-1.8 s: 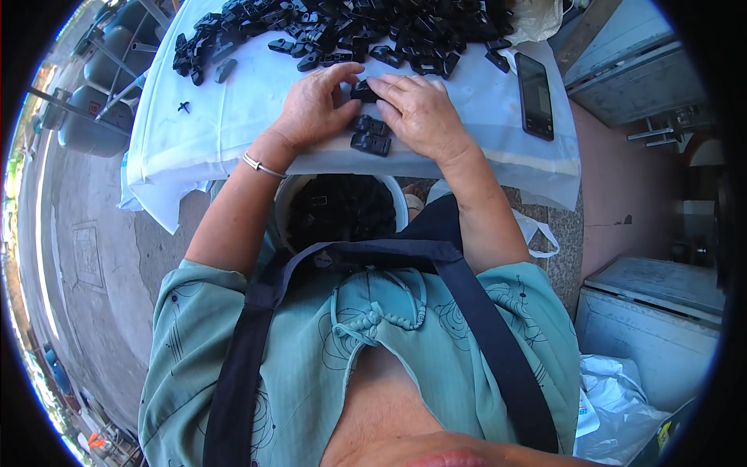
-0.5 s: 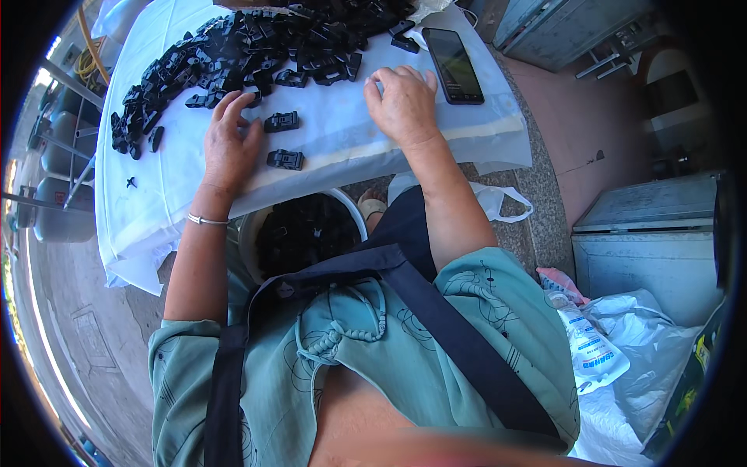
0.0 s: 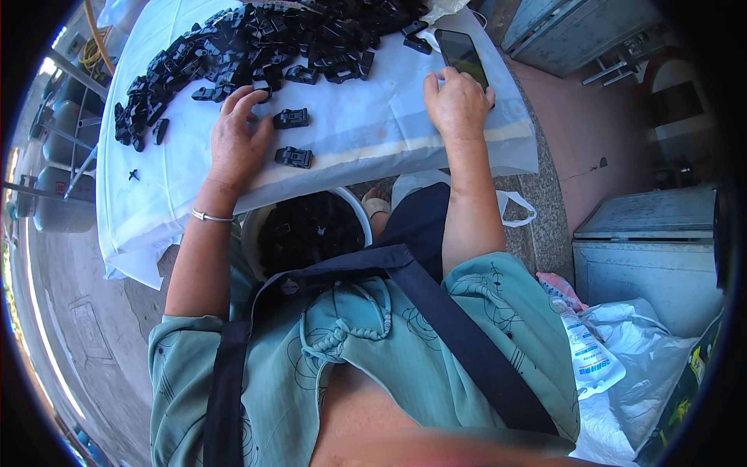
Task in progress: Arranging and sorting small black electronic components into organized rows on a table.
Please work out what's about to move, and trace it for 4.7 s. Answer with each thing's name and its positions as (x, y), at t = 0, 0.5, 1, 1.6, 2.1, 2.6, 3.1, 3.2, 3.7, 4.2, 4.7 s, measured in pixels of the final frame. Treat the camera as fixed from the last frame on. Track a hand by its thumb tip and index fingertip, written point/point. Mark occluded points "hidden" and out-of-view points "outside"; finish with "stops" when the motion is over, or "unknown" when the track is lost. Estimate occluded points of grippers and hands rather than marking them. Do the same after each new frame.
black plastic clip: hidden hidden (262, 95) (270, 103) (257, 109) (268, 113) (264, 119) (266, 119) (258, 127) (267, 124) (296, 145)
black plastic clip: hidden (365, 66) (389, 93) (393, 93) (316, 110) (384, 83) (438, 68) (444, 60) hidden hidden hidden
left hand: (266, 118)/(264, 95) (268, 117)/(266, 92) (266, 112)/(264, 83) (271, 102)/(267, 90) (246, 96)/(250, 86) (254, 119)/(276, 95) (273, 125)/(270, 96) (274, 126)/(271, 95) (283, 134)/(278, 91) (281, 133)/(278, 95) (276, 88)/(276, 68)
right hand: (431, 75)/(442, 77) (360, 68)/(362, 47) (397, 81)/(404, 82) (397, 102)/(398, 88) (326, 111)/(318, 91) (440, 62)/(452, 41) (441, 68)/(452, 45) (432, 58)/(442, 36) (292, 121)/(276, 105) (298, 125)/(284, 115) (433, 60)/(456, 50)

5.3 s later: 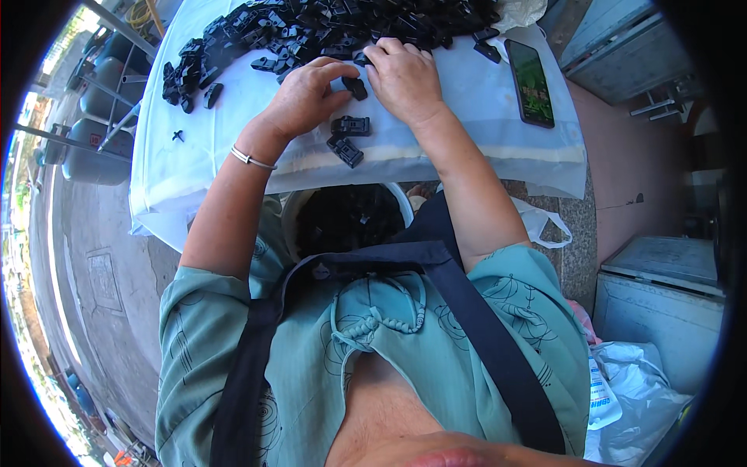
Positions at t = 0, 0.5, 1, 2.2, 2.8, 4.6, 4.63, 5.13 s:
black plastic clip: (355, 86) (362, 92) (356, 97) (367, 125) stops
black plastic clip: hidden hidden hidden (337, 78) (341, 84) (379, 111) stops
black plastic clip: hidden hidden hidden hidden hidden (353, 74) (353, 72) (333, 76)
black plastic clip: hidden hidden hidden hidden hidden (379, 61) (378, 62) (380, 82)
left hand: (349, 99)/(356, 74) (350, 106)/(354, 79) (338, 113)/(341, 64) (315, 92)/(315, 73) (331, 90)/(330, 75) (347, 76)/(348, 58) (349, 75)/(349, 59) (329, 82)/(328, 68)
right hand: (372, 68)/(369, 50) (366, 78)/(362, 58) (358, 104)/(347, 82) (395, 84)/(394, 63) (393, 85)/(393, 72) (383, 71)/(389, 53) (382, 70)/(389, 54) (387, 96)/(392, 81)

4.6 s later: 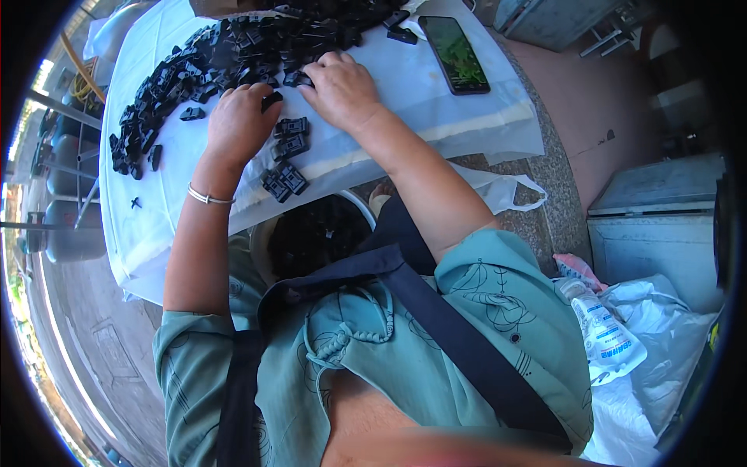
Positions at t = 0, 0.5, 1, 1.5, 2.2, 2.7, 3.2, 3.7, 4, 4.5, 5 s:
black plastic clip: (271, 100) (251, 111) (258, 108) (253, 110) (279, 111) (265, 128) (269, 125) (291, 116) stops
black plastic clip: (298, 79) (303, 100) (416, 49) (361, 58) (296, 98) hidden hidden hidden hidden hidden hidden
black plastic clip: hidden hidden hidden hidden hidden hidden hidden (268, 86) (271, 92) (271, 92) (261, 105)
black plastic clip: hidden hidden hidden hidden hidden hidden hidden (291, 70) (327, 92) (333, 89) (333, 89)
left hand: (272, 102)/(269, 86) (255, 115)/(250, 102) (254, 117)/(248, 98) (255, 119)/(250, 98) (282, 124)/(273, 99) (275, 126)/(278, 102) (273, 121)/(272, 106) (266, 91)/(268, 74) (264, 110)/(265, 86) (273, 102)/(266, 77) (275, 105)/(267, 91)
right hand: (304, 86)/(307, 68) (313, 111)/(315, 94) (411, 58)/(425, 47) (360, 65)/(370, 47) (301, 103)/(286, 84) (305, 123)/(294, 108) (379, 30)/(393, 1) (302, 73)/(294, 52) (317, 82)/(319, 71) (419, 41)/(435, 16) (348, 84)/(323, 71)

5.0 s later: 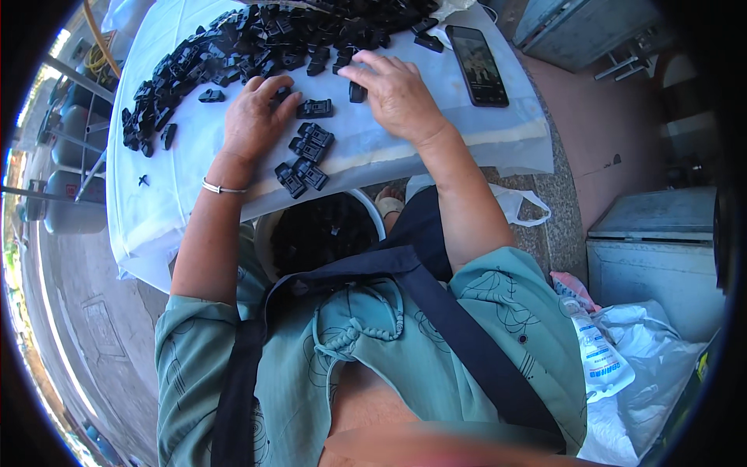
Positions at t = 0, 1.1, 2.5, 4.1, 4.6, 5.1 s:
black plastic clip: (281, 95) (277, 95) (276, 94) (276, 94) (276, 94) (301, 91)
black plastic clip: (357, 90) (357, 90) (357, 90) (357, 90) (357, 90) (342, 97)
right hand: (372, 84)/(349, 69) (411, 73)/(423, 53) (411, 81)/(428, 45) (406, 76)/(422, 44) (393, 70)/(392, 39) (353, 105)/(347, 85)

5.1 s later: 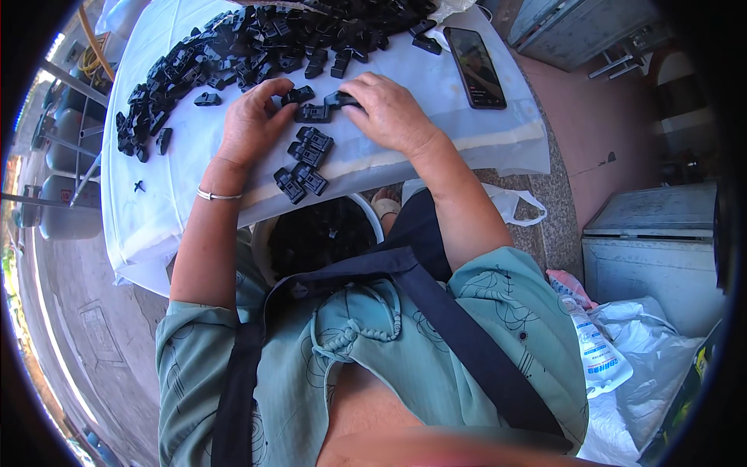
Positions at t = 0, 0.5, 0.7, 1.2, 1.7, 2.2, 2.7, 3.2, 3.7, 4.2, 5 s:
black plastic clip: (306, 153) (306, 153) (306, 153) (306, 153) (306, 153) (306, 153) (279, 209) hidden hidden hidden hidden
black plastic clip: (315, 139) (315, 139) (315, 139) (315, 139) (315, 139) (315, 139) (291, 186) hidden hidden hidden hidden
black plastic clip: (312, 113) (312, 113) (312, 113) (312, 113) (312, 113) (312, 113) (294, 164) (289, 182) stops
black plastic clip: (298, 95) (295, 106) (288, 110) (310, 104) (299, 155) stops
black plastic clip: (340, 100) (318, 98) hidden hidden hidden hidden hidden hidden hidden hidden hidden
black plastic clip: hidden hidden hidden hidden (280, 96) (282, 91) (296, 98) (297, 107) (302, 116) (288, 124) (294, 130)
black plastic clip: hidden hidden hidden hidden (331, 72) (346, 85) (314, 152) (335, 111) (336, 106) hidden hidden
left hand: (289, 110)/(287, 86) (300, 116)/(298, 79) (300, 120)/(296, 82) (281, 107)/(280, 86) (278, 104)/(281, 76) (287, 100)/(285, 77) (284, 114)/(283, 94) (285, 117)/(286, 100) (291, 122)/(290, 100) (301, 125)/(296, 86) (255, 91)/(271, 67)
right hand: (350, 108)/(343, 87) (326, 102)/(311, 80) (317, 111)/(301, 97) (309, 123)/(296, 100) (339, 85)/(326, 63) (351, 90)/(346, 69) (324, 149)/(318, 132) (337, 104)/(325, 87) (347, 113)/(335, 97) (317, 115)/(300, 103) (320, 117)/(303, 103)

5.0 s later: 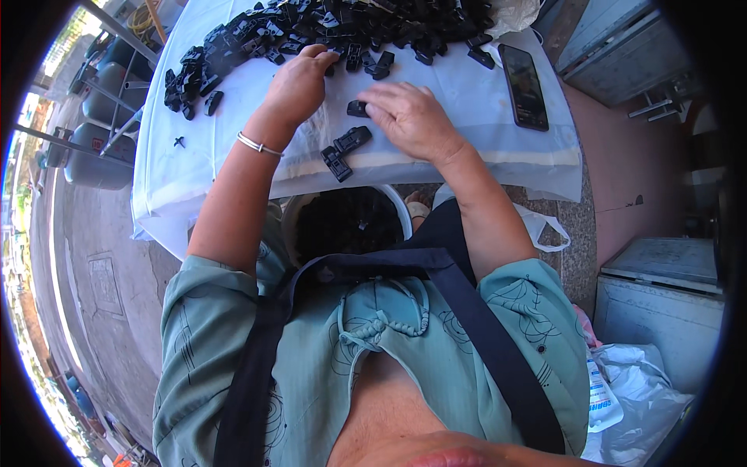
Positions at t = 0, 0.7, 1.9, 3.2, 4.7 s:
black plastic clip: (358, 109) (372, 116) stops
black plastic clip: (329, 68) (364, 90) (366, 133) stops
black plastic clip: hidden hidden (363, 81) (366, 107) (366, 107)
black plastic clip: hidden hidden hidden (355, 67) (347, 96)
left hand: (316, 70)/(335, 51) (355, 98)/(357, 68) (357, 90)/(362, 74) (361, 76)/(364, 52) (351, 108)/(349, 61)
right hand: (376, 107)/(362, 90) (388, 86)/(380, 67) (442, 82)/(441, 69) (441, 52)/(442, 32) (359, 102)/(345, 85)

